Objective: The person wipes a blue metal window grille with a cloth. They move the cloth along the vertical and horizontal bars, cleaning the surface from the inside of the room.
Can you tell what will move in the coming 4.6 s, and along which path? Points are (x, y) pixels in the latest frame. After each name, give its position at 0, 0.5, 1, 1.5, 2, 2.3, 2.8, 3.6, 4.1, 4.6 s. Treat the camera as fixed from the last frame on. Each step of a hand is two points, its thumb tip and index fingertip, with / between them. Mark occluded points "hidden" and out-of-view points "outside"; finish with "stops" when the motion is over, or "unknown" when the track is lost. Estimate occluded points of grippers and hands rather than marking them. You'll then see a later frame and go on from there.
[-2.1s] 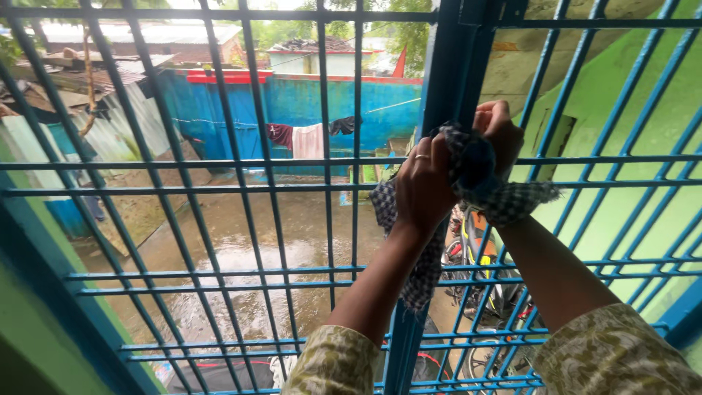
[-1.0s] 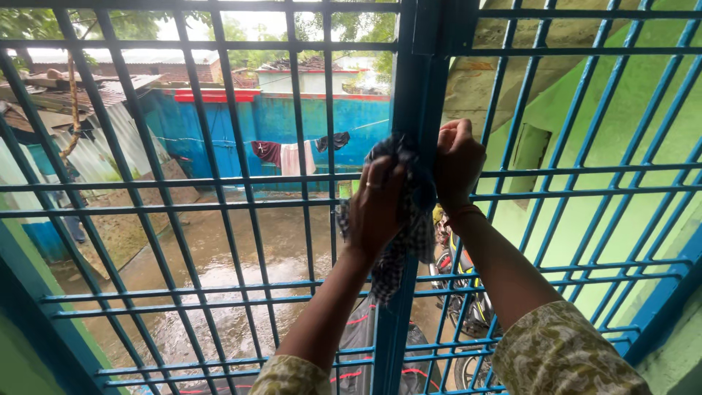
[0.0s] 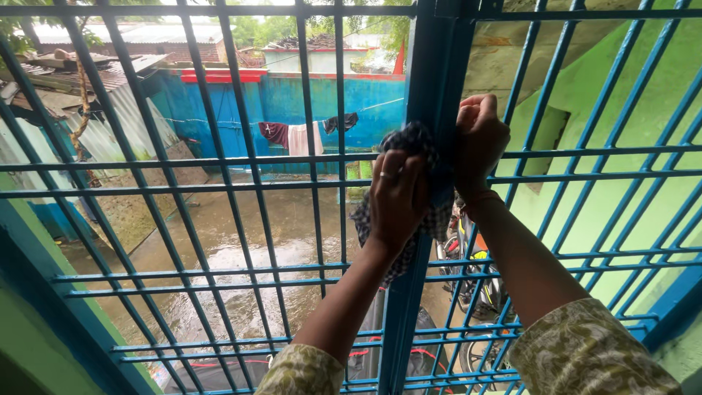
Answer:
blue and white checkered cloth: (428, 192) (434, 174) (419, 243) (459, 202) (454, 183) (455, 178) (458, 143) (461, 122) (445, 166) (459, 131)
left hand: (419, 169)/(420, 164) (430, 121)/(429, 110) (420, 186)/(422, 180) (441, 134)/(449, 135) (464, 153)/(401, 77) (427, 190)/(410, 83) (432, 138)/(396, 84) (430, 124)/(393, 83) (431, 123)/(389, 85) (423, 128)/(392, 92)
right hand: (474, 103)/(467, 103) (466, 105)/(465, 105) (464, 95)/(463, 94) (483, 153)/(488, 125) (449, 180)/(450, 162) (451, 176)/(453, 160) (455, 133)/(449, 108) (451, 100)/(456, 81) (436, 160)/(440, 145) (452, 102)/(461, 71)

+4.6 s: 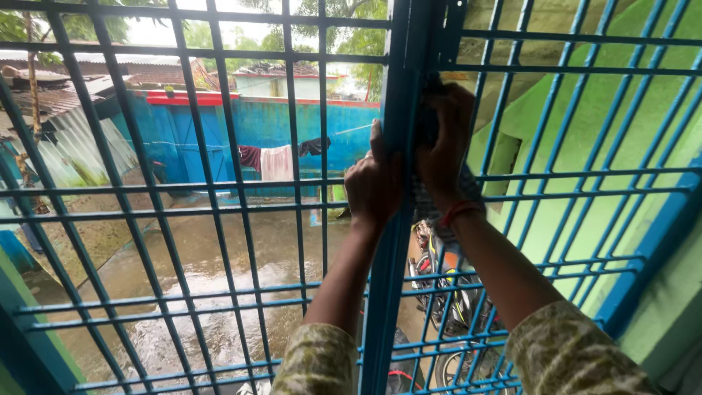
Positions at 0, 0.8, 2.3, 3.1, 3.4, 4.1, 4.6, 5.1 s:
blue and white checkered cloth: (430, 154) (428, 177) (414, 134) (405, 152) (407, 152) (402, 166) (408, 157) (401, 191)
left hand: (399, 151)/(371, 120) (386, 156)/(369, 129) (375, 165)/(366, 165) (376, 166)/(365, 165) (373, 169)/(365, 166) (373, 169)/(367, 159) (373, 172)/(367, 160) (372, 223)/(371, 196)
right hand: (424, 129)/(430, 103) (431, 163)/(440, 147) (411, 136)/(445, 124) (404, 136)/(433, 116) (403, 148)/(430, 126) (402, 144)/(436, 125) (405, 155)/(438, 142) (394, 189)/(420, 167)

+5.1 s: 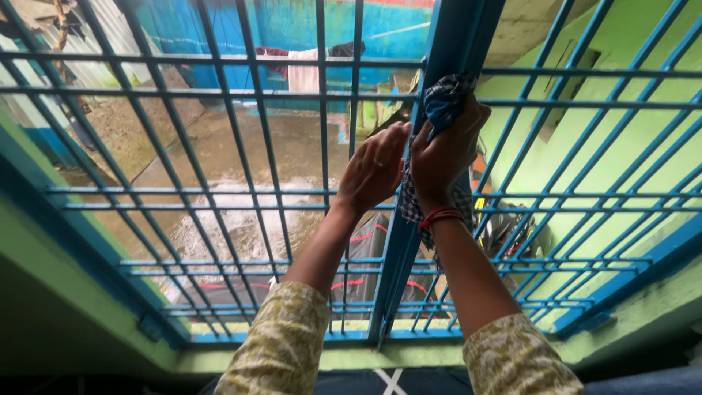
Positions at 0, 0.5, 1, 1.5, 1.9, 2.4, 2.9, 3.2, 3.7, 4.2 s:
blue and white checkered cloth: (441, 121) (433, 160) (451, 106) (435, 142) (431, 167) (453, 149) (435, 193) (442, 179) (442, 174) (445, 169)
left hand: (402, 154)/(403, 124) (396, 207)/(399, 153) (404, 227)/(388, 201) (397, 217)/(390, 199) (397, 171)/(402, 169) (393, 158)/(390, 167) (392, 160)/(387, 176) stops
right hand: (433, 118)/(469, 92) (424, 154)/(456, 135) (448, 105)/(494, 93) (428, 132)/(459, 117) (421, 160)/(446, 146) (457, 135)/(467, 118) (435, 195)/(442, 182) (457, 159)/(457, 151) (447, 174)/(449, 160) (457, 149)/(456, 144)

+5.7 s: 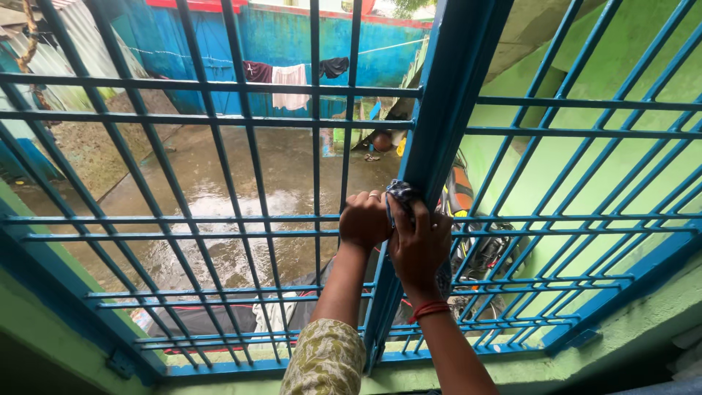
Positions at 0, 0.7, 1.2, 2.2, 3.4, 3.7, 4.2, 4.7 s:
blue and white checkered cloth: (404, 200) (402, 198) (432, 165) (424, 168) (410, 206) (405, 225) (432, 167) (415, 202)
right hand: (401, 221)/(391, 196) (403, 204)/(407, 187) (440, 134)/(460, 126) (429, 136)/(447, 139) (406, 204)/(418, 193) (401, 220)/(417, 210) (428, 144)/(479, 114) (410, 193)/(458, 159)

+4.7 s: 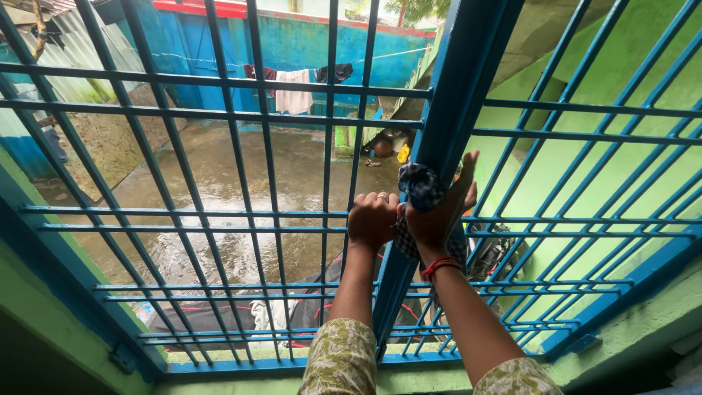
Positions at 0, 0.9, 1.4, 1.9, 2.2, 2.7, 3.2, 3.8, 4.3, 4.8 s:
blue and white checkered cloth: (420, 197) (415, 214) (415, 221) (418, 222) (417, 222) (417, 219) (418, 225) (449, 235) (455, 217) (442, 234)
right hand: (416, 189)/(464, 155) (403, 207)/(447, 173) (404, 213)/(446, 191) (404, 215)/(452, 188) (407, 214)/(452, 185) (408, 207)/(449, 182) (399, 213)/(451, 203) (411, 204)/(445, 184) (418, 174)/(456, 142) (405, 204)/(452, 176)

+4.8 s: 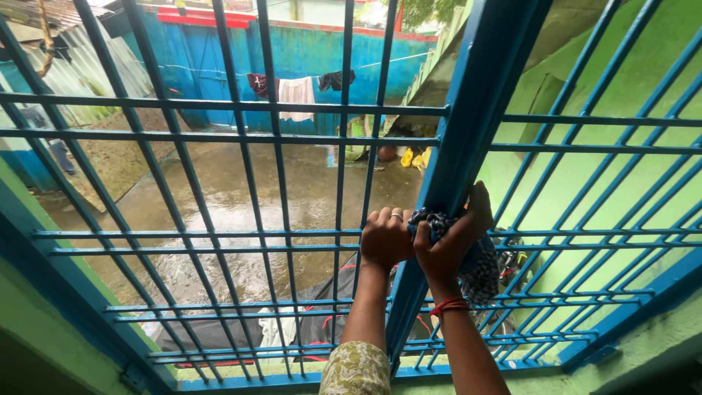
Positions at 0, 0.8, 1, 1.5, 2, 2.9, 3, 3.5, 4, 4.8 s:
blue and white checkered cloth: (466, 250) (472, 243) (461, 252) (463, 248) (447, 252) (454, 252) (455, 252) (471, 237) (469, 246) (469, 244)
left hand: (417, 222)/(404, 227) (419, 219)/(402, 228) (419, 221)/(403, 225) (419, 218)/(404, 221) (411, 219)/(402, 225) (414, 219)/(403, 226) (413, 219)/(403, 226) (424, 223)/(401, 228) (423, 220)/(405, 208) (411, 209)/(400, 190)
right hand: (425, 219)/(476, 189) (431, 207)/(476, 176) (423, 222)/(470, 192) (436, 207)/(469, 184) (428, 222)/(466, 205) (426, 222)/(472, 200) (425, 224)/(470, 199) (436, 198)/(486, 167) (439, 199)/(498, 168) (426, 206)/(476, 174)

